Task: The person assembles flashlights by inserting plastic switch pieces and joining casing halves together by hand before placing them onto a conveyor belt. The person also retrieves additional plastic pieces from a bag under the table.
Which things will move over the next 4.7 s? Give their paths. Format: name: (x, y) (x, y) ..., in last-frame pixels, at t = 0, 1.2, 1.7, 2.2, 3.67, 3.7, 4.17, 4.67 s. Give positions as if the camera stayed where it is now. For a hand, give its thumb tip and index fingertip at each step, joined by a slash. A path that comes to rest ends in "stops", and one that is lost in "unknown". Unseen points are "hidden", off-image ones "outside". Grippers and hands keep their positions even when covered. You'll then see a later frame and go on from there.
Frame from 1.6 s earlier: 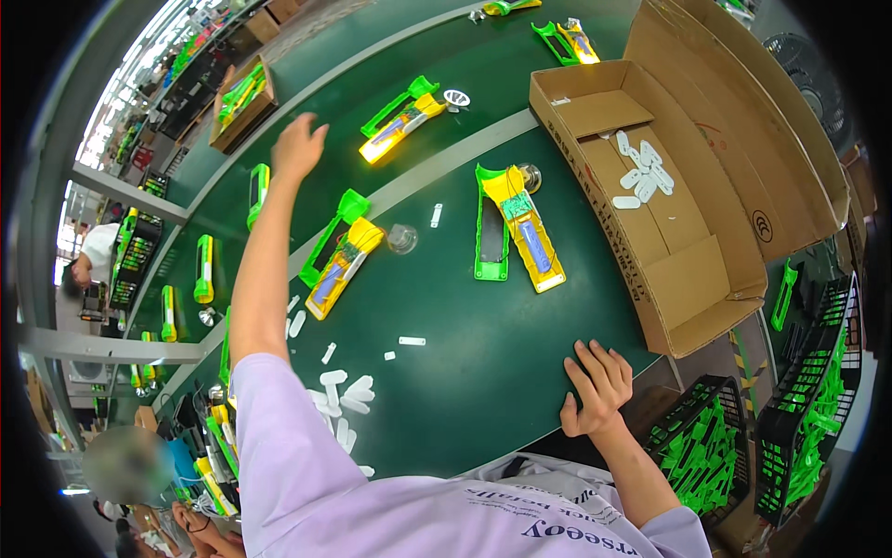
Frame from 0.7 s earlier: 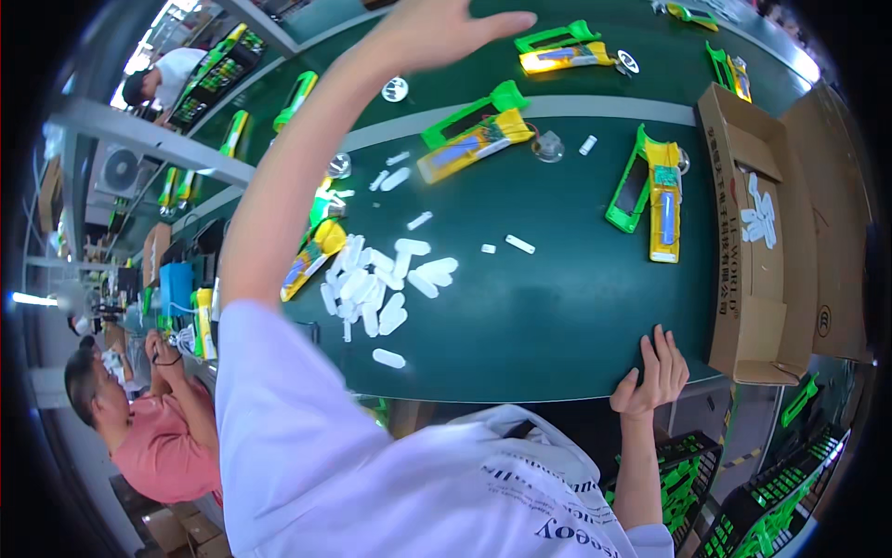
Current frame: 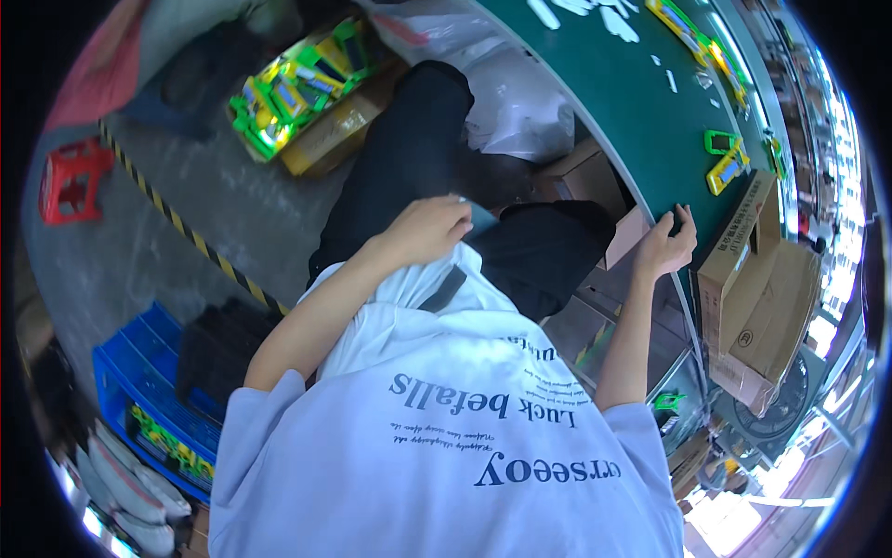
translucent white plastic bag: (502, 91) (477, 131) (500, 120) (516, 112) hidden hidden (541, 148) (541, 148)
left hand: (465, 228)/(460, 224) (499, 60)/(488, 46) (499, 45)/(492, 32) (505, 132)/(508, 128) (698, 190)/(703, 188) (687, 185)/(692, 183) (523, 108)/(529, 103) (504, 79)/(506, 89)
right hand: (666, 215)/(674, 205) (528, 113)/(532, 106) (574, 204)/(570, 211) (575, 213)/(576, 215) (585, 238)/(584, 233) (575, 235)/(573, 229) (545, 217)/(544, 224) (541, 216)/(541, 223)

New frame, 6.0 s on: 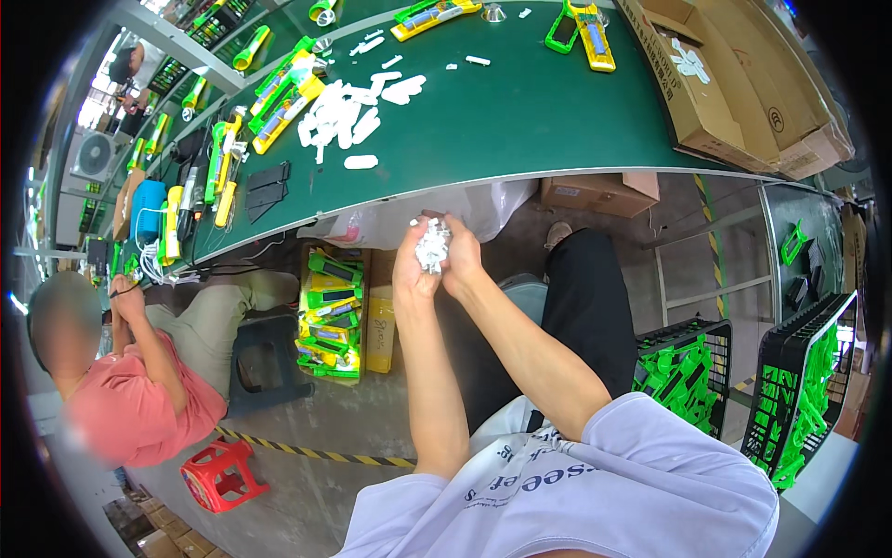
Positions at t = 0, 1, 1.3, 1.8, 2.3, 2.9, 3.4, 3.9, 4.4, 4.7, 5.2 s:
green and yellow flashlight: outside outside outside outside outside outside outside outside (474, 14) (524, 83) (534, 102)
handful of small white plastic switch pieces: (432, 246) (385, 86) (418, 90) (451, 80) (427, 92) stops
left hand: (419, 218)/(428, 216) (398, 67)/(396, 70) (426, 76)/(419, 78) (451, 79)/(436, 67) (390, 13)/(392, 31) outside outside outside (486, 9)/(460, 16) (511, 74)/(504, 73) (513, 90)/(509, 81)
right hand: (448, 214)/(423, 213) (414, 68)/(404, 66) (439, 72)/(427, 69) (488, 63)/(477, 71) (466, 23)/(467, 30) (458, 20)/(459, 29) (456, 21)/(458, 30) (453, 16)/(454, 25) (506, 6)/(468, 8) (556, 65)/(519, 68) (560, 77)/(532, 82)

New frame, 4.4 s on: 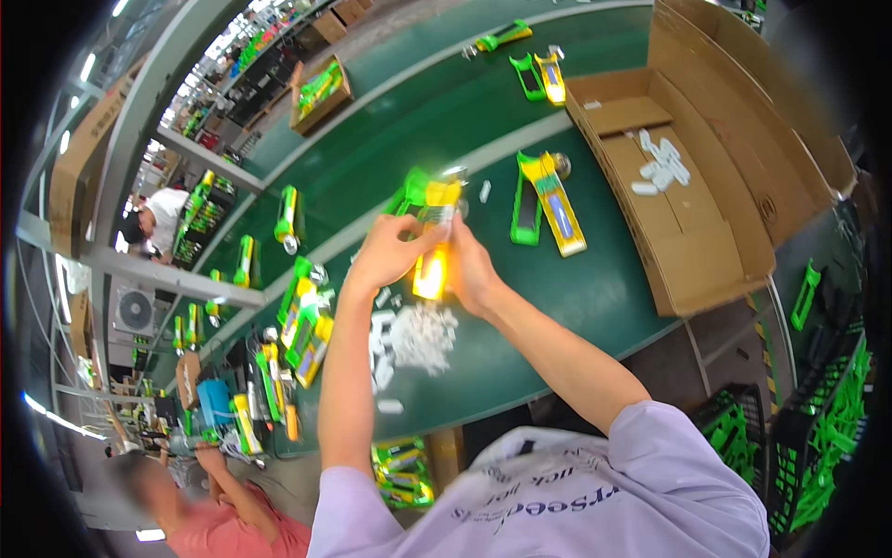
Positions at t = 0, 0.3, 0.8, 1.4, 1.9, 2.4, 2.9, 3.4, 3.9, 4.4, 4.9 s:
green and yellow flashlight: (433, 237) (500, 301) (513, 321) (515, 327) (520, 327) (526, 330) (537, 339) (568, 320) (567, 329) (558, 350) (543, 362)
white oval plastic piece: (389, 406) (389, 406) (389, 406) (389, 406) (389, 406) (389, 406) (389, 406) (387, 404) (406, 401) (464, 385) (517, 369)
left hand: (441, 230)/(422, 234) (483, 310)/(479, 296) (489, 329)/(486, 303) (511, 363)/(489, 325) (521, 363)/(505, 326) (527, 366)/(514, 330) (527, 355)/(516, 343) (392, 405)/(389, 389) (400, 398)/(406, 383) (460, 400)/(458, 378) (518, 375)/(513, 358)
right hand: (459, 213)/(427, 219) (524, 271)/(492, 284) (528, 300)/(505, 308) (515, 312)/(506, 308) (526, 310)/(510, 305) (540, 315)/(515, 319) (527, 367)/(521, 326) (537, 352)/(549, 321) (535, 364)/(545, 329) (533, 392)/(533, 337) (522, 404)/(521, 349)

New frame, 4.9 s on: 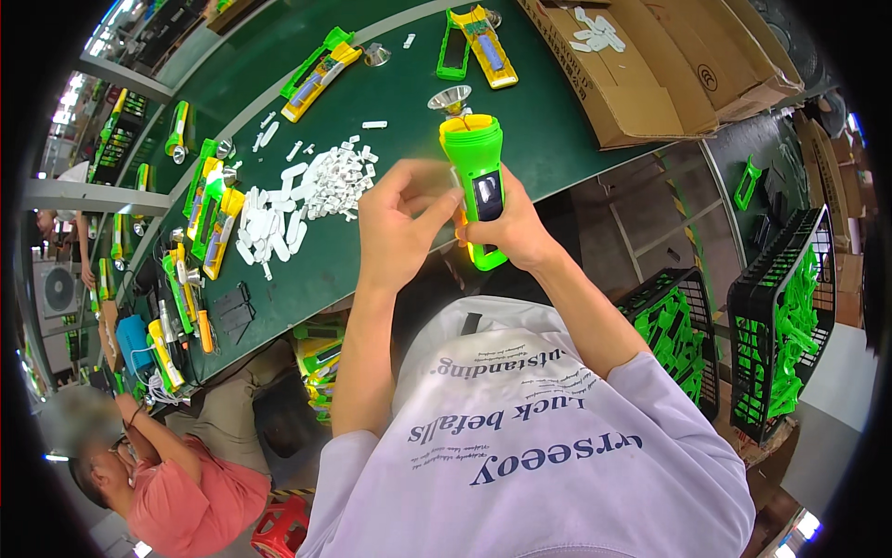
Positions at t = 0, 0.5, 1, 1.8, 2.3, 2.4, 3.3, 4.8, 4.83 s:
green and yellow flashlight: (479, 191) (471, 204) (468, 205) (490, 236) (533, 232) (531, 234) (534, 236) (494, 229) (488, 214)
left hand: (454, 195)/(447, 175) (464, 189)/(455, 188) (479, 182)/(455, 168) (481, 180)/(458, 164) (384, 173)/(366, 169) (395, 168)/(372, 165) (528, 229)/(521, 222) (473, 268)/(462, 194) (461, 255)/(450, 192)
right hand: (461, 236)/(454, 173) (461, 241)/(453, 205) (458, 242)/(484, 209) (480, 270)/(474, 242) (534, 258)/(511, 243) (531, 258)/(510, 244) (529, 281)/(514, 270) (540, 239)/(519, 206) (536, 226)/(511, 190)

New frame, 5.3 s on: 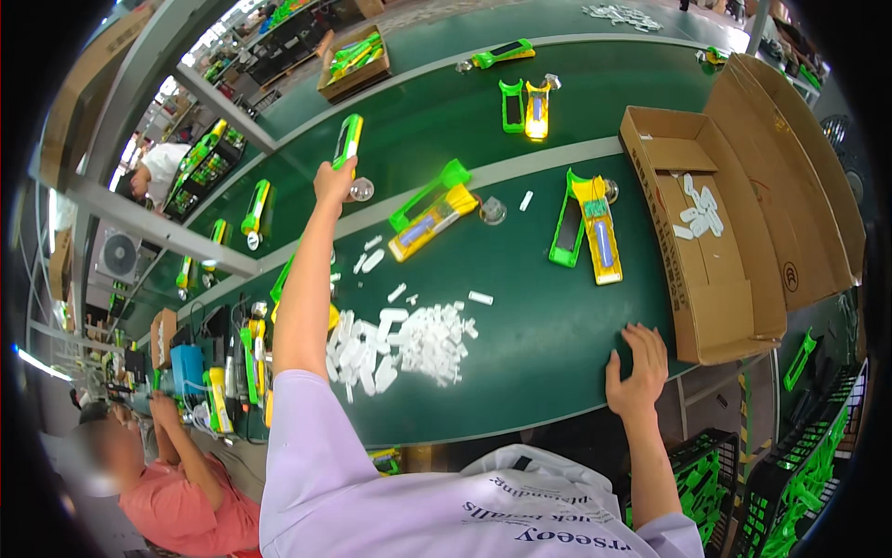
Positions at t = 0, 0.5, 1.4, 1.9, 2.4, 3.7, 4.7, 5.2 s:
green and yellow flashlight: (346, 148) (330, 165) stops
green and yellow flashlight: (531, 110) (531, 110) (542, 150) (551, 394) (554, 411) (553, 431) (600, 422) (597, 427)
white oval plastic piece: hidden hidden hidden hidden hidden hidden (382, 357) (402, 383)
left hand: (356, 157)/(344, 170) (490, 105)/(470, 99) (554, 168)/(530, 166) (528, 386)/(522, 365) (528, 432)/(522, 390) (548, 441)/(539, 440) (383, 366)/(379, 359) (403, 389)/(398, 371)
right hand: (616, 355)/(627, 332) (622, 366)/(625, 344) (608, 363)/(615, 343) (572, 392)/(550, 373) (573, 409)/(559, 387) (541, 463)/(547, 416) (568, 437)/(587, 413) (565, 445)/(581, 419)

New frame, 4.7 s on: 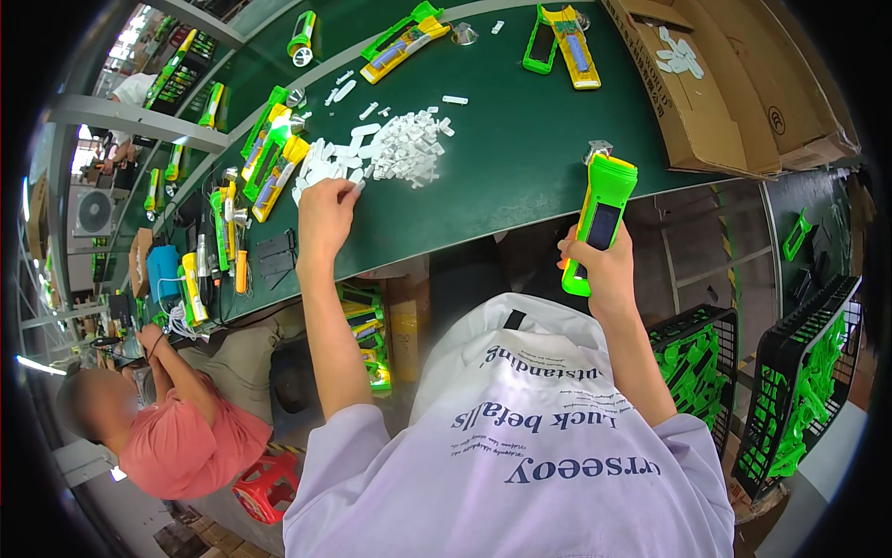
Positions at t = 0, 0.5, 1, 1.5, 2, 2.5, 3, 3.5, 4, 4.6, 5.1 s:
green and yellow flashlight: (598, 225) (595, 228) (572, 239) (576, 238) (571, 251) (561, 235) (556, 243) (553, 254) (588, 260) (594, 260) (597, 263)
white oval plastic piece: (354, 184) (376, 207) (539, 224) (558, 223) (560, 245) (556, 252) (552, 258) (547, 264) hidden hidden hidden
left hand: (356, 192)/(352, 187) (377, 213)/(371, 194) (537, 236)/(529, 202) (553, 236)/(552, 215) (567, 224)/(565, 229) (564, 222)/(553, 221) (568, 230)/(546, 200) (566, 201)/(559, 180) (448, 136)/(440, 128) (580, 233)/(580, 234) (590, 236)/(576, 202)
right hand: (564, 246)/(582, 220) (562, 253)/(576, 225) (546, 275)/(553, 238) (550, 274)/(556, 235) (554, 290)/(549, 272) (533, 277)/(557, 254) (534, 269)/(569, 241) (525, 289)/(546, 248) (582, 290)/(560, 255) (602, 304)/(561, 271) (600, 311)/(560, 284)

